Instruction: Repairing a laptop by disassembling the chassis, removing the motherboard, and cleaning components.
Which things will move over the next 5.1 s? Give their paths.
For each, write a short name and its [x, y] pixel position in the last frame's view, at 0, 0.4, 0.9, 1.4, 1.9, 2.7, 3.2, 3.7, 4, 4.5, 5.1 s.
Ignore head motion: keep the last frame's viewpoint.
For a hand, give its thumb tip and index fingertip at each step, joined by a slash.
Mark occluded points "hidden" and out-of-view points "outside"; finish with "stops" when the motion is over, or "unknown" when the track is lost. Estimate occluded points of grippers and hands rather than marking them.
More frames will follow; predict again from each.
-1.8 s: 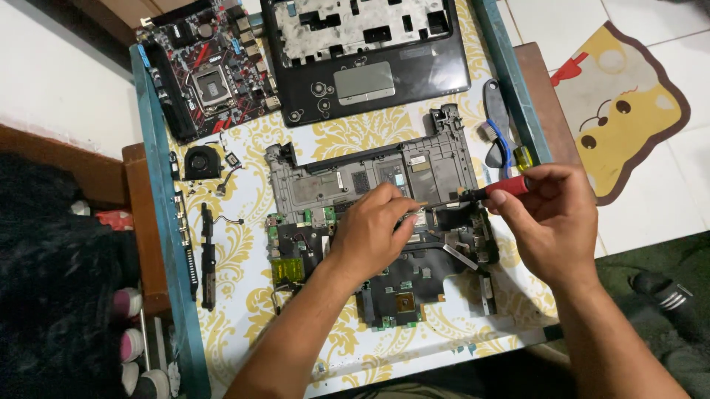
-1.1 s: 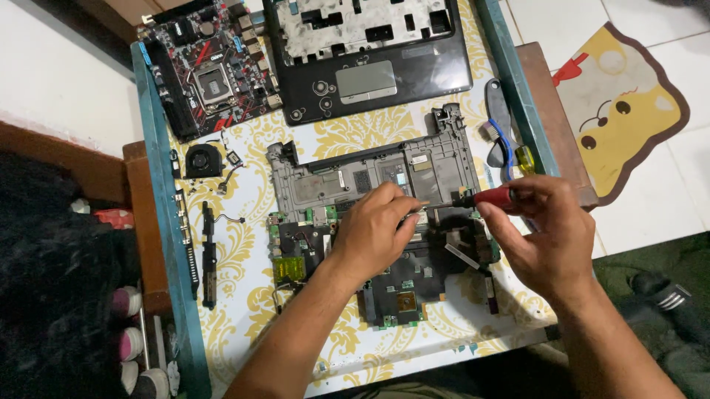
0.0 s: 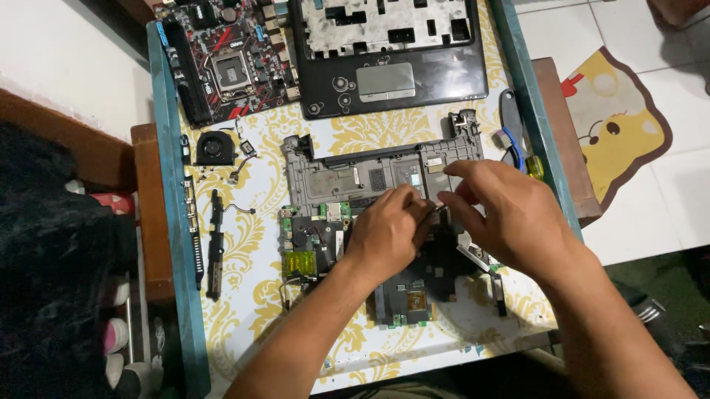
red-handled screwdriver: [460, 195] [472, 199] [468, 200] [476, 206] [488, 207] [507, 199] stops
left hand: [425, 220]/[424, 214] [422, 217]/[424, 214] [423, 220]/[421, 218] [421, 211]/[422, 197] [421, 218]/[421, 207] [417, 235]/[425, 226] [198, 181]/[205, 155] [175, 163]/[182, 136] [160, 152]/[175, 127] [166, 173]/[165, 133] [185, 176]/[181, 177]
right hand: [446, 199]/[452, 171] [455, 210]/[471, 189] [439, 199]/[481, 195] [458, 214]/[481, 179] [471, 211]/[491, 183] [509, 191]/[520, 169] [523, 193]/[532, 173] [520, 194]/[530, 179] stops

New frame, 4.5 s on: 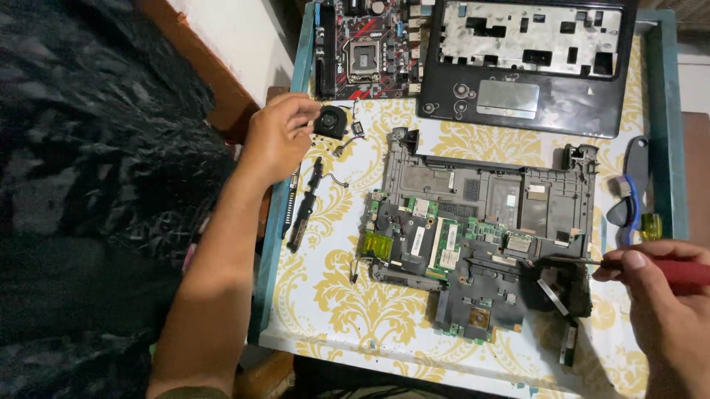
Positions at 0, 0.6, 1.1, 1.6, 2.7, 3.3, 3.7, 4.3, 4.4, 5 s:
red-handled screwdriver: [621, 266] [621, 266] [622, 265] [620, 265] [625, 271] [603, 282] [585, 293] [590, 300] [588, 300] [577, 305]
left hand: [303, 139]/[315, 107] [315, 146]/[312, 147] [301, 140]/[306, 138] [300, 146]/[300, 148] [359, 188]/[354, 172] [470, 291]/[481, 281] [476, 294]/[486, 288] [482, 296]/[490, 286] [484, 296]/[492, 286] [484, 291]/[490, 280]
right hand: [642, 259]/[659, 247] [642, 259]/[657, 248] [643, 258]/[658, 247] [641, 256]/[659, 248] [647, 262]/[661, 249] [623, 281]/[629, 257] [601, 291]/[600, 273] [609, 301]/[609, 284] [605, 304]/[609, 286] [577, 318]/[601, 298]

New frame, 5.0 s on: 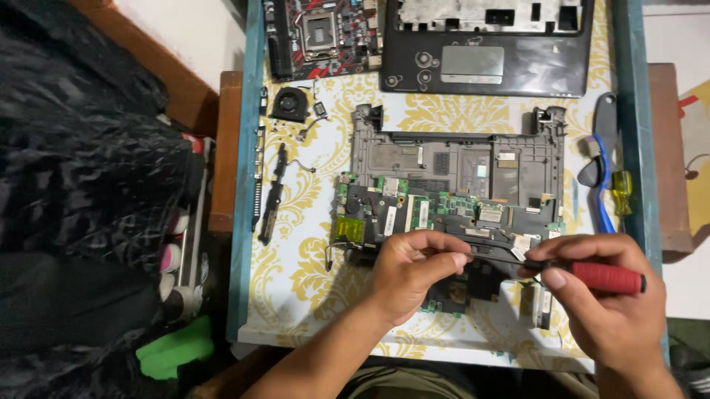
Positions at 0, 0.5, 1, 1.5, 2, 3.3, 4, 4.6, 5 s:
red-handled screwdriver: [549, 267] [545, 272] [560, 259] [577, 242] [569, 227] [544, 195] [522, 190] [522, 202] [518, 204]
left hand: [457, 263]/[463, 251] [449, 259]/[456, 248] [462, 255]/[471, 244] [484, 237]/[496, 220] [492, 215]/[534, 179] [495, 219]/[525, 160] [492, 218]/[493, 208] [492, 217]/[489, 213] [493, 217]/[489, 213]
right hand: [550, 280]/[572, 258] [540, 293]/[567, 265] [550, 278]/[584, 256] [573, 258]/[608, 237] [552, 234]/[592, 218] [522, 206]/[547, 172] [519, 191]/[522, 158] [541, 205]/[532, 168] [525, 193]/[559, 194]

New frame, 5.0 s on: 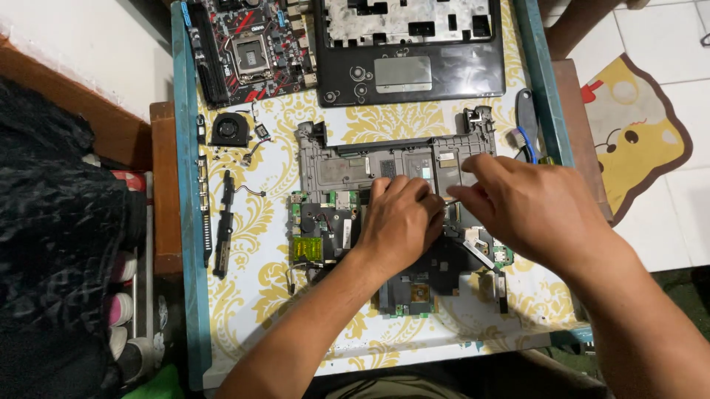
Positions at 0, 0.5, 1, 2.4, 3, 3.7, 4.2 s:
red-handled screwdriver: [457, 199] [494, 199] [499, 197] [528, 198] stops
left hand: [440, 213]/[436, 210] [434, 211]/[438, 201] [433, 206]/[434, 202] [189, 152]/[201, 158] [193, 155]/[199, 155] [179, 148]/[187, 150] [188, 157]/[194, 161]
right hand: [461, 188]/[490, 185] [504, 203]/[517, 177] [509, 193]/[521, 174] [557, 193]/[551, 188] stops

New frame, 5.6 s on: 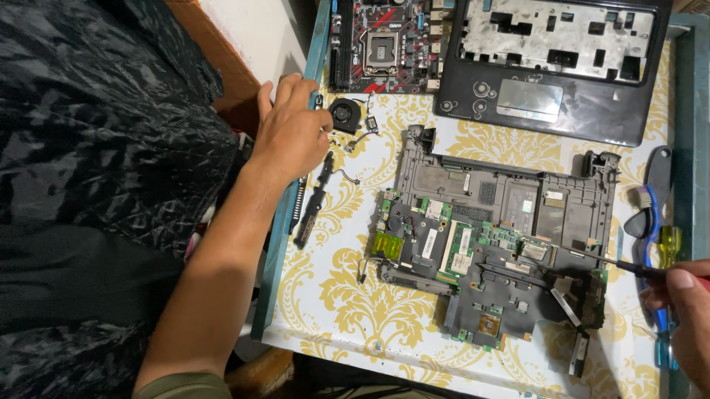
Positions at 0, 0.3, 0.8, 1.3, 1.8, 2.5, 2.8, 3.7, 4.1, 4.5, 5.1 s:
red-handled screwdriver: [643, 272] [643, 272] [644, 272] [643, 273] [644, 273] [641, 274] [640, 272] [639, 274] [640, 275] [641, 275] [667, 302]
long black speaker bar with wire: [315, 201] [315, 201] [315, 201] [315, 201] [315, 201] [314, 205] [319, 216] [324, 221] stops
left hand: [320, 136]/[324, 136] [326, 140]/[338, 132] [324, 139]/[329, 135] [313, 148]/[323, 142] [320, 152]/[343, 152] [320, 205]/[306, 194] [328, 225]/[314, 214] [313, 153]/[318, 139] [322, 158]/[324, 146] [335, 154]/[334, 147] [434, 205]/[445, 205]
right hand: [688, 273]/[674, 273] [685, 275]/[674, 272] [685, 276]/[672, 274] [686, 275]/[672, 275] [687, 272]/[668, 280] [684, 270]/[656, 296] [683, 272]/[657, 288] [683, 273]/[663, 282] [684, 275]/[662, 285] [686, 273]/[668, 280] [708, 320]/outside

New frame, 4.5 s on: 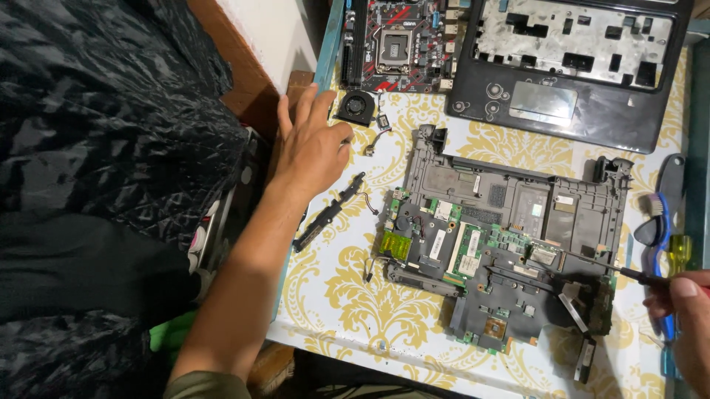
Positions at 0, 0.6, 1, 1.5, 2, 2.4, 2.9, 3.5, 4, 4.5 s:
red-handled screwdriver: [646, 278] [675, 307] [684, 331] [693, 337] [693, 336] [641, 300] [630, 280] [618, 277] [606, 260] hidden
left hand: [345, 147]/[344, 139] [450, 204]/[460, 203] [554, 263]/[566, 264] [571, 271]/[585, 269] [570, 270]/[583, 268] [553, 261]/[558, 260] [547, 267]/[561, 256] [544, 265]/[554, 256] [546, 264]/[562, 244] [537, 267]/[554, 254]
right hand: [692, 279]/[672, 284] outside outside outside outside [642, 308]/[676, 304] [631, 284]/[660, 274] [621, 284]/[641, 280] [617, 277]/[613, 248] [574, 234]/[608, 238]

